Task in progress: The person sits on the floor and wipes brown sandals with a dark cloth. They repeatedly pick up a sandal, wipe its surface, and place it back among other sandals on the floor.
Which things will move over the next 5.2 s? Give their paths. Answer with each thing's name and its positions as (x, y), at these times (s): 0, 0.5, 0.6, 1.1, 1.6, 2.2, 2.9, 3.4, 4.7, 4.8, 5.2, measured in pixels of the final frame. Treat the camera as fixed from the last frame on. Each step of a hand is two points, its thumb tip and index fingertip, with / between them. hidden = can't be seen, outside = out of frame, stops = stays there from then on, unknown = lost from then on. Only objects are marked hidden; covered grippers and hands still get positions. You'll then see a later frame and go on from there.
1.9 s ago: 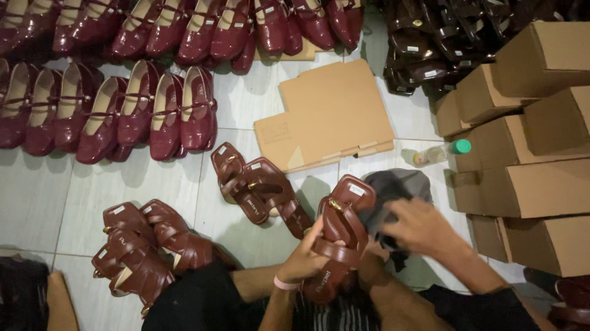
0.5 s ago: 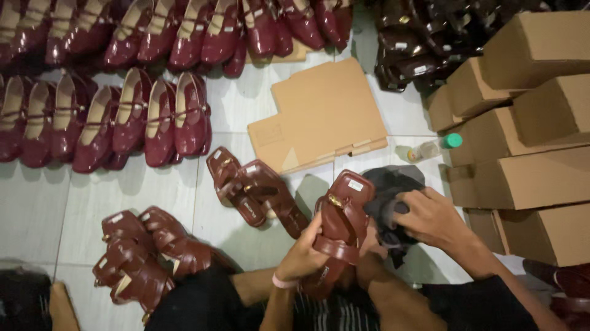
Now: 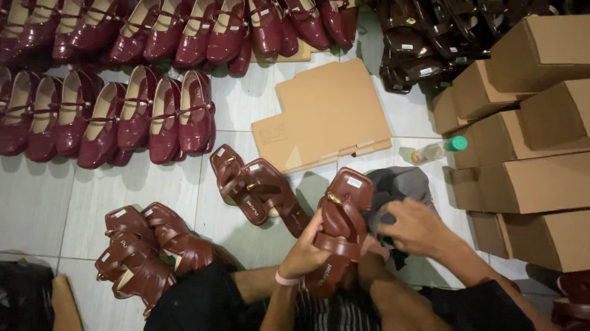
brown strappy sandal: (339, 230) (325, 207) (325, 206) (310, 196) (316, 195) (331, 208) (328, 201) (327, 203) (329, 214) (331, 214) (332, 218)
dark gray cloth: (399, 200) (393, 202) stops
left hand: (342, 245)/(335, 203) (318, 222)/(313, 183) (313, 216)/(315, 182) (294, 199)/(299, 175) (312, 213)/(302, 184) (291, 209)/(326, 186) (294, 212)/(322, 187) (293, 211)/(321, 189) (293, 223)/(328, 197) (296, 224)/(328, 199) (301, 226)/(332, 201)
right hand: (398, 229)/(387, 225) (377, 246)/(382, 235) (371, 248)/(376, 236) (386, 272)/(372, 263) (356, 249)/(353, 234) (358, 239)/(359, 226) (359, 255)/(356, 240) (363, 261)/(350, 240) (358, 254)/(370, 243) (358, 251)/(372, 243) (358, 256)/(363, 240)

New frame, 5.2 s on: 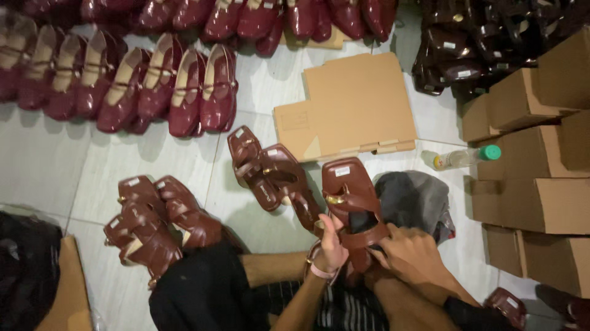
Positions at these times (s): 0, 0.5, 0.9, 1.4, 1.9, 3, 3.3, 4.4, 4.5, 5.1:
brown strappy sandal: (354, 210) (339, 198) (316, 170) (286, 155) (283, 159) stops
brown strappy sandal: (329, 262) (329, 262) (329, 262) (329, 262) (336, 228) (304, 204) (299, 208) (320, 221) (320, 217) (308, 204)
dark gray cloth: (413, 203) (405, 208) (420, 207) (425, 204) (422, 203) (424, 204) (429, 206) (418, 207) (414, 207) (408, 200)
clear bottle with green cap: (466, 158) (466, 158) (466, 158) (466, 158) (460, 156) (532, 200) (485, 169) (442, 157) stops
left hand: (319, 214)/(352, 193) (318, 185)/(346, 179) (334, 177)/(305, 159) (310, 176)/(270, 158) (341, 270)/(322, 215) (310, 205)/(306, 202) (298, 209)/(298, 201) (326, 194)/(358, 182) (322, 186)/(359, 175) (308, 184)/(349, 174)
right hand: (373, 251)/(379, 235) (393, 229)/(403, 230) (441, 206)/(435, 214) (469, 169)/(499, 165) (464, 157)/(486, 154) (528, 195)/(509, 181) (527, 174)/(562, 177) (434, 215)/(440, 208) (407, 231)/(412, 222) (372, 238)/(377, 225)

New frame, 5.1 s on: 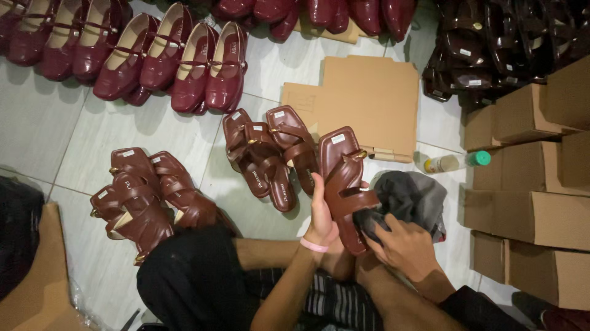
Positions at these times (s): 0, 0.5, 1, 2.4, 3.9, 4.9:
brown strappy sandal: (348, 188) (342, 183) (348, 193) (347, 194) (334, 193) (337, 198)
left hand: (312, 174)/(353, 169) (308, 189)/(352, 178) (311, 203)/(353, 182) (310, 175)/(354, 173) (298, 208)/(347, 184) (306, 211)/(347, 187)
right hand: (367, 235)/(374, 223) (358, 236)/(366, 228) (360, 230)/(370, 228) (370, 249)/(364, 225) (356, 237)/(356, 244) (359, 233)/(356, 223)

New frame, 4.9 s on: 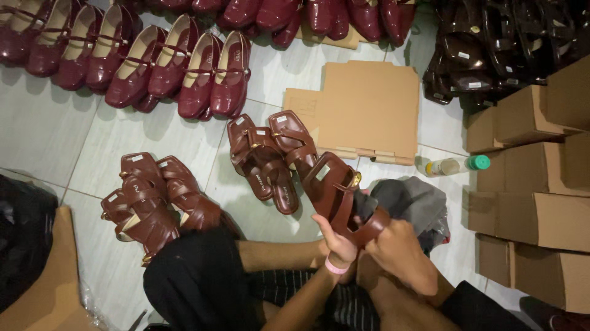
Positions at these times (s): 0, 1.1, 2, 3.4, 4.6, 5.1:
brown strappy sandal: (342, 201) (342, 200) (354, 192) (347, 191) (360, 211) (351, 219)
left hand: (311, 215)/(351, 190) (304, 176)/(347, 166) (319, 173)/(364, 175) (323, 189)/(334, 168) (322, 191)/(372, 189) (321, 188)/(369, 193)
right hand: (365, 236)/(361, 226) (387, 252)/(393, 245) (378, 252)/(380, 238) (378, 257)/(379, 239) (397, 220)/(410, 207) (370, 261)/(387, 251)

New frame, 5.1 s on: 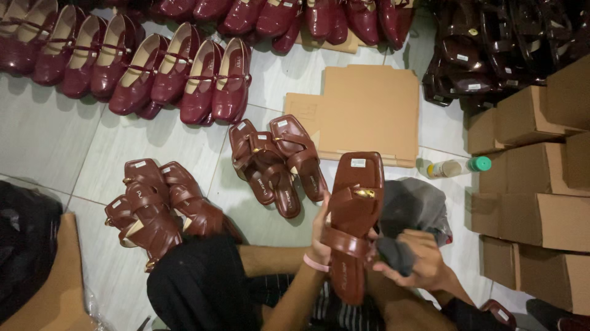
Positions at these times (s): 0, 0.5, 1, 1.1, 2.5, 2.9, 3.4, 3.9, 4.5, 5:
brown strappy sandal: (353, 225) (352, 225) (355, 214) (353, 209) (364, 223) (356, 223) (281, 205) (282, 167) (261, 173) (246, 187)
dark gray cloth: (411, 216) (408, 217) (411, 213) (411, 214) (414, 210) (416, 208) (420, 234) (353, 264) (377, 263) hidden
left hand: (322, 194)/(370, 199) (339, 200)/(357, 195) (325, 194)/(357, 195) (323, 193)/(349, 186) (334, 210)/(352, 194) (358, 227)/(350, 198) (279, 220)/(259, 180) (292, 185)/(258, 166) (267, 177)/(243, 150) (170, 187)/(112, 188)
right hand: (373, 267)/(390, 257) (378, 287)/(388, 265) (373, 250)/(383, 241) (378, 240)/(384, 232) (395, 251)/(420, 239) (383, 227)/(389, 218) (419, 251)/(429, 234) (358, 235)/(368, 225) (377, 225)/(388, 218) unknown

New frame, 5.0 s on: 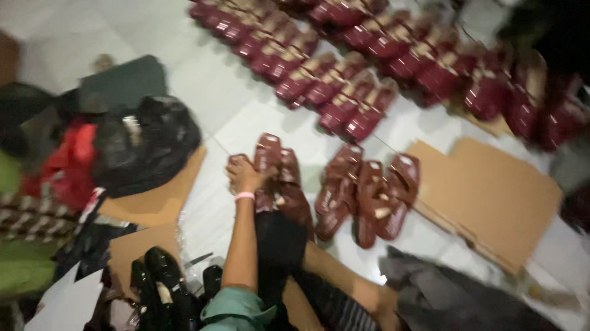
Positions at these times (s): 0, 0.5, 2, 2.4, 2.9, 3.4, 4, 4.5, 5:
brown strappy sandal: (267, 154) (232, 128) (421, 239) (436, 250) (440, 247) (436, 255) (435, 252) (431, 247) (428, 249)
brown strappy sandal: (266, 193) (249, 172) (398, 247) stops
dark gray cloth: hidden hidden (474, 310) (485, 319) (489, 317) (469, 312) stops
clear bottle with green cap: (546, 294) (546, 294) outside outside (589, 283) (585, 281) stops
left hand: (277, 168)/(241, 149) (256, 143)/(225, 137) (405, 205)/(451, 223) (419, 212)/(466, 238) (426, 220)/(460, 241) (428, 233)/(454, 249) (425, 233)/(450, 248) (416, 230)/(450, 253) (413, 231)/(444, 246)

